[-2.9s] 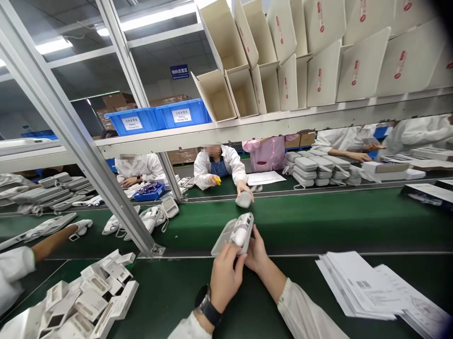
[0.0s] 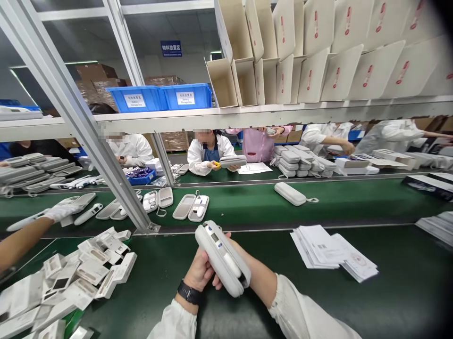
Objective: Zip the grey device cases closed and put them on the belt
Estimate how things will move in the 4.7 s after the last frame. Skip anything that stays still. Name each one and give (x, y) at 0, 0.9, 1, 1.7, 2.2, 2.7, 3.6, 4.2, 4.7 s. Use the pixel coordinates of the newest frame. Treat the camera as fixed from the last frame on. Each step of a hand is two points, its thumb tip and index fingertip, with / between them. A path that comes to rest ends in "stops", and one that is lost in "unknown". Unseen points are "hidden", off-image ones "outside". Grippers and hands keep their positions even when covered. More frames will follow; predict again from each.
grey zip case: (222, 258) (195, 243) (197, 243) (235, 261) (240, 228) (334, 192) stops
grey zip case: (158, 200) (158, 200) (158, 200) (158, 200) (158, 200) (158, 200) (184, 192) (181, 242) (196, 249)
left hand: (206, 249)/(227, 238) (185, 233)/(191, 226) (190, 234)/(192, 226) (238, 278)/(240, 251) (239, 235)/(231, 213) (214, 225)/(212, 224) (201, 223)/(203, 225) (216, 250)/(218, 233) (217, 241)/(214, 229)
right hand: (220, 230)/(208, 259) (220, 262)/(224, 276) (222, 260)/(229, 272) (241, 252)/(248, 264) (245, 238)/(239, 219) (232, 203)/(234, 197) (201, 209)/(201, 198) (233, 248)/(233, 235) (217, 247)/(229, 249)

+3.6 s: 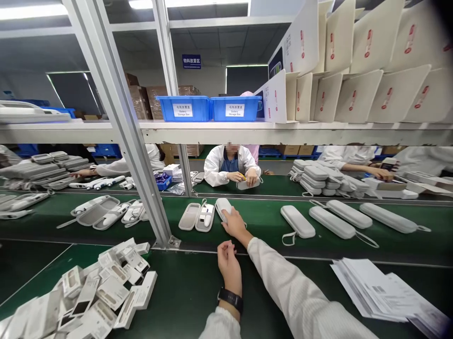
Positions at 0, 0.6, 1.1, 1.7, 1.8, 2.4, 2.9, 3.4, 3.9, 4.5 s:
grey zip case: (225, 210) outside hidden hidden hidden hidden outside (390, 256) (311, 211) (421, 240)
grey zip case: hidden (178, 210) (178, 210) (178, 210) (178, 210) (178, 210) (178, 210) (178, 210) (178, 210) (215, 212)
left hand: (229, 243)/(230, 244) (264, 286)/(255, 260) (262, 273)/(257, 257) (258, 284)/(256, 262) (266, 297)/(260, 270) (246, 271)/(233, 252) (242, 266)/(256, 260) (272, 255)/(278, 253) (251, 253)/(253, 255) (227, 248)/(227, 248)
right hand: (224, 224)/(223, 212) (289, 288)/(284, 269) (276, 287)/(291, 292) (293, 279)/(294, 277) (305, 282)/(315, 285) (266, 297)/(273, 302) (263, 311)/(273, 315) (286, 251)/(289, 246) (286, 219)/(293, 219) (229, 213)/(231, 214)

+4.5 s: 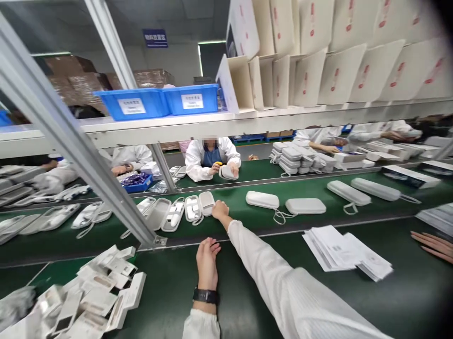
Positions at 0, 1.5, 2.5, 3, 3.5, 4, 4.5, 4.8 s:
grey zip case: (200, 205) (244, 267) (253, 298) (272, 306) (296, 291) (274, 257) (268, 204) (345, 208)
grey zip case: hidden (221, 213) (221, 213) (221, 213) (221, 213) (221, 213) (221, 213) (226, 201)
left hand: (210, 239)/(210, 239) (246, 291)/(231, 251) (233, 306)/(241, 268) (261, 304)/(247, 259) (259, 280)/(266, 253) (261, 257)/(250, 245) (222, 220)/(217, 218) (213, 199)/(212, 202)
right hand: (211, 205)/(214, 205) (266, 233)/(257, 242) (266, 267)/(279, 276) (275, 260)/(280, 269) (290, 248)/(301, 259) (274, 250)/(269, 234) (259, 189)/(264, 187) (231, 201)/(235, 200)

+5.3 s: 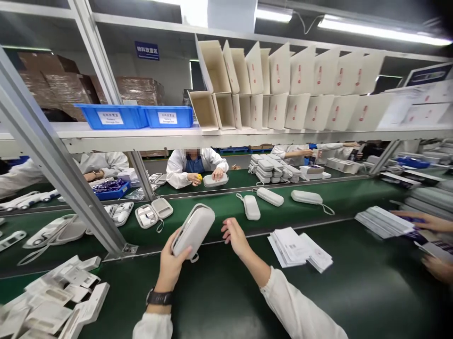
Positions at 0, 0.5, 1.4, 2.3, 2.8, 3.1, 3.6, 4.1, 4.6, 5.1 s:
grey zip case: (193, 232) (185, 326) outside (219, 324) (227, 251) (245, 211) (309, 204) stops
grey zip case: (119, 215) (119, 215) (119, 215) (119, 215) (119, 215) (119, 215) (119, 215) (177, 218) (182, 272) (179, 298)
left hand: (191, 245)/(181, 230) (169, 317)/(164, 272) (191, 318)/(207, 284) (212, 294)/(213, 274) (235, 267)/(224, 240) (215, 248)/(212, 244) (175, 241)/(176, 238) (164, 230)/(170, 227) (190, 254)/(190, 248) (191, 268)/(175, 262)
right hand: (225, 224)/(219, 228) (230, 277)/(230, 290) (217, 291)/(226, 303) (223, 276)/(234, 289) (228, 243)/(231, 225) (245, 206)/(250, 204) (176, 215)/(178, 221) (194, 231)/(199, 232) (205, 284)/(206, 275) (218, 292)/(215, 298)

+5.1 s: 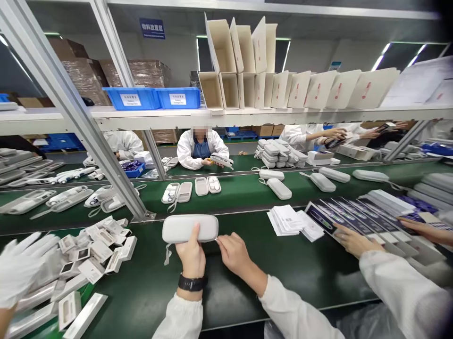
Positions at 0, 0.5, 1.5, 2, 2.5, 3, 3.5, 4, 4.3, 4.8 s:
grey zip case: (190, 229) (190, 236) (185, 296) (194, 272) (264, 185) (276, 185) stops
grey zip case: (207, 186) (207, 186) (207, 186) (207, 186) (207, 186) (242, 170) (246, 172) (222, 198) (216, 213) (200, 217)
left hand: (199, 224)/(186, 221) (188, 233)/(185, 228) (184, 316)/(201, 286) (203, 283)/(212, 257) (207, 226)/(207, 226) (218, 212)/(217, 212) (216, 215)/(217, 216) (218, 207)/(230, 205) (209, 212)/(218, 210) (200, 215)/(195, 216)
right hand: (220, 244)/(217, 248) (220, 250)/(218, 256) (213, 257)/(217, 263) (215, 252)/(211, 236) (269, 178)/(271, 179) (242, 184)/(245, 189) (259, 177)/(259, 178) (244, 216)/(247, 209) (235, 228)/(236, 222) (228, 238)/(225, 241)

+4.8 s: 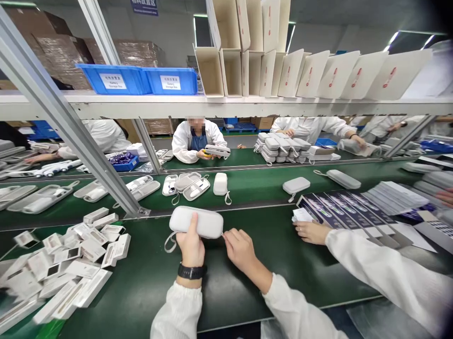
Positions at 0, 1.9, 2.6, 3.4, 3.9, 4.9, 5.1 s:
grey zip case: (196, 222) (254, 177) stops
grey zip case: (193, 186) (222, 178) (226, 200) (205, 237) (204, 234) (208, 244) (226, 270)
right hand: (226, 237)/(222, 240) (222, 188)/(223, 189) (231, 213)/(228, 206) (223, 241)/(218, 244) (221, 244)/(216, 249) (229, 234)/(224, 235) (227, 239)/(225, 242)

